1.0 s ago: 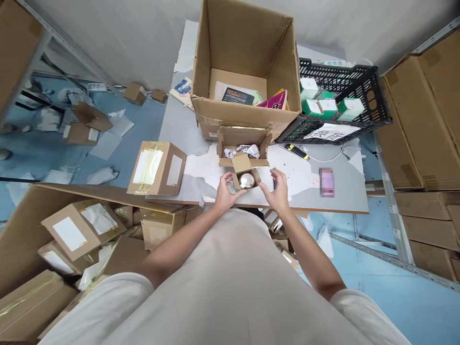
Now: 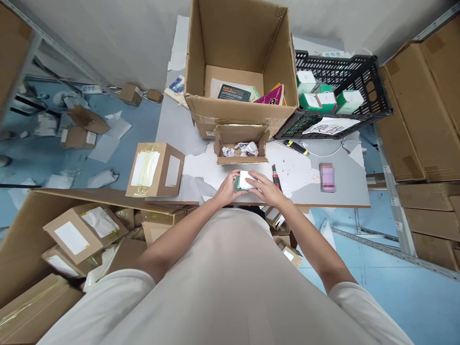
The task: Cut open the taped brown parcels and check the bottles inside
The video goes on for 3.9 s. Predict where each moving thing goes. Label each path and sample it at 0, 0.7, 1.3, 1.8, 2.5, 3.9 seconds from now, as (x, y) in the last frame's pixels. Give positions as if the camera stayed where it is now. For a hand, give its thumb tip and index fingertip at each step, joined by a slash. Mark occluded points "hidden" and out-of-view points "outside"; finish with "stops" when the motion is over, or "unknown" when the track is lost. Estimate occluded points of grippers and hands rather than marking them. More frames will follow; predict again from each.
green and white bottle carton: (244, 181) (246, 182) (251, 182) (410, 36) (324, 82) (325, 81)
open cardboard box with crumpled paper: (241, 146) (241, 146) (241, 146) (241, 146) (241, 146) (248, 172)
left hand: (248, 193)/(240, 176) (245, 193)/(243, 180) (232, 167)/(235, 159) (229, 164)/(238, 159) (233, 162)/(240, 157) (231, 190)/(225, 167)
right hand: (250, 192)/(244, 183) (250, 199)/(247, 185) (254, 192)/(251, 182) (408, 44)/(448, 25) (314, 85)/(328, 78) (251, 199)/(267, 188)

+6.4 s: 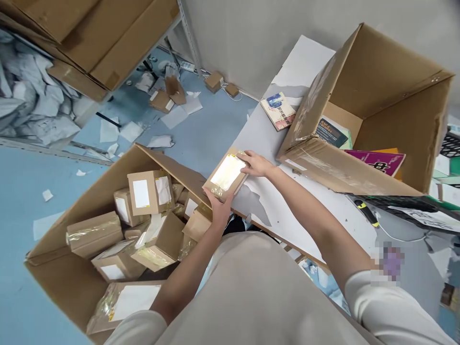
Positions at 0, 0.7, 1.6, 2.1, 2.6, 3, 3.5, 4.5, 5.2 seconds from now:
taped brown parcel with white labels: (226, 175) (303, 212) (302, 209) (300, 212) (299, 213) (304, 220) (300, 218) (298, 211) (304, 214)
left hand: (231, 195)/(204, 187) (293, 215)/(287, 190) (288, 215)/(285, 200) (287, 207)/(285, 200) (285, 225)/(283, 209) (294, 211)/(283, 217) (283, 221)/(283, 208) (280, 206)/(278, 204) (288, 217)/(283, 214)
right hand: (242, 171)/(237, 155) (334, 242)/(339, 230) (320, 239)/(319, 228) (329, 231)/(317, 228) (318, 243)/(317, 232) (338, 234)/(327, 237) (320, 242)/(322, 228) unknown

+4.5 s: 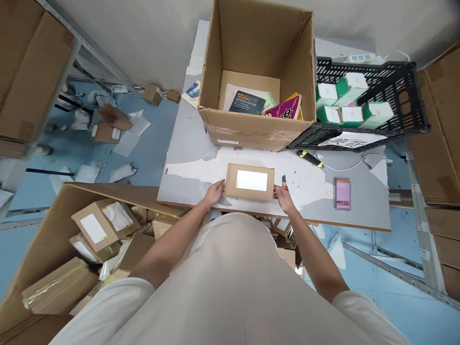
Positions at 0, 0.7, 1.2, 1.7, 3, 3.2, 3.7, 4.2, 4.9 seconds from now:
red and black utility knife: (284, 184) (284, 184) (291, 193) (301, 186) (255, 185) (287, 189) (308, 195) (301, 201) (307, 200)
left hand: (224, 184)/(227, 183) (228, 191)/(228, 190) (228, 183)/(227, 190) (239, 199)/(240, 187) (237, 200)/(247, 194) (237, 199)/(248, 194) (239, 199)/(248, 194) (251, 201)/(250, 170) (252, 198)/(249, 170)

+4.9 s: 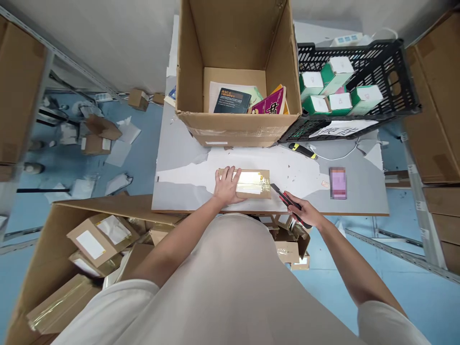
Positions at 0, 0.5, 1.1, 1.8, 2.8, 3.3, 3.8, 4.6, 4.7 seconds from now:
red and black utility knife: (289, 204) (284, 202) (279, 199) (265, 177) (277, 174) (281, 189) (283, 186) (286, 191) (290, 192)
left hand: (245, 198)/(240, 169) (245, 197)/(240, 169) (249, 192)/(234, 165) (237, 197)/(231, 180) (227, 184)/(218, 182) (244, 192)/(235, 164) stops
right hand: (284, 203)/(281, 189) (283, 208)/(282, 193) (279, 199)/(280, 190) (263, 176)/(262, 171) (273, 176)/(274, 171) (279, 192)/(279, 175) (280, 188)/(277, 172) (283, 193)/(277, 178) (285, 197)/(278, 182)

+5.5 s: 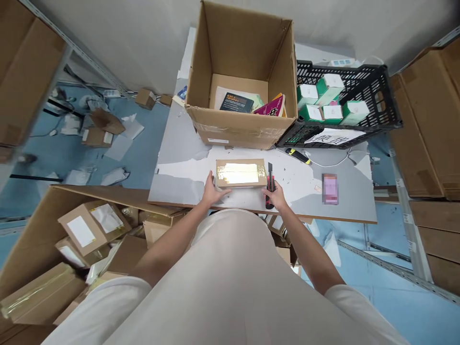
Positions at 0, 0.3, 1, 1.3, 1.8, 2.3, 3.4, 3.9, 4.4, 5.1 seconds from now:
red and black utility knife: (270, 186) (272, 185) (271, 198) (268, 198) (273, 175) (244, 176) (290, 183) (279, 191) (281, 199) (260, 192)
left hand: (231, 189)/(214, 169) (223, 182)/(221, 175) (217, 196)/(218, 186) (224, 197)/(222, 187) (228, 182)/(223, 176) (232, 189)/(238, 186) (232, 187)/(237, 186) (237, 192)/(239, 162) (239, 189)/(239, 161) (238, 185)/(228, 165)
right hand: (262, 188)/(267, 183) (263, 185)/(269, 185) (263, 200)/(267, 194) (260, 200)/(266, 199) (265, 177)/(270, 177) (247, 181)/(240, 171) (301, 190)/(289, 181) (277, 189)/(279, 179) (276, 192)/(273, 181) (257, 188)/(259, 185)

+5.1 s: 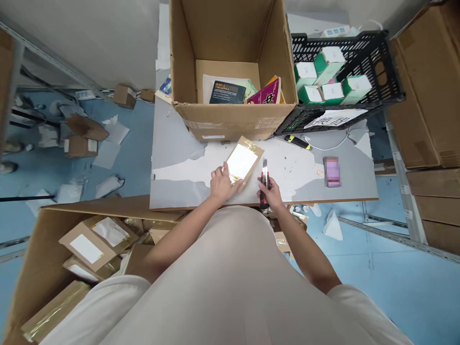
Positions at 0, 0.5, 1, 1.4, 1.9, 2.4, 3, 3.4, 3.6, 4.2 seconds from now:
taped brown parcel with white labels: (241, 164) (242, 170) (242, 169) (242, 174) (242, 175) (240, 173) stops
red and black utility knife: (264, 186) (264, 186) (273, 186) (281, 172) (278, 187) (281, 185) (292, 198) (280, 183) (281, 180) (291, 195)
left hand: (242, 182)/(227, 162) (236, 180)/(231, 164) (232, 161)/(222, 154) (232, 178)/(224, 161) (242, 190)/(232, 162) (244, 187)/(231, 161) stops
right hand: (261, 183)/(263, 179) (258, 188)/(262, 184) (268, 183)/(270, 182) (274, 173)/(277, 171) (275, 186)/(275, 174) (277, 186)/(273, 173) (286, 197)/(282, 184) (276, 179)/(274, 168) (277, 181)/(273, 169) (285, 192)/(283, 179)

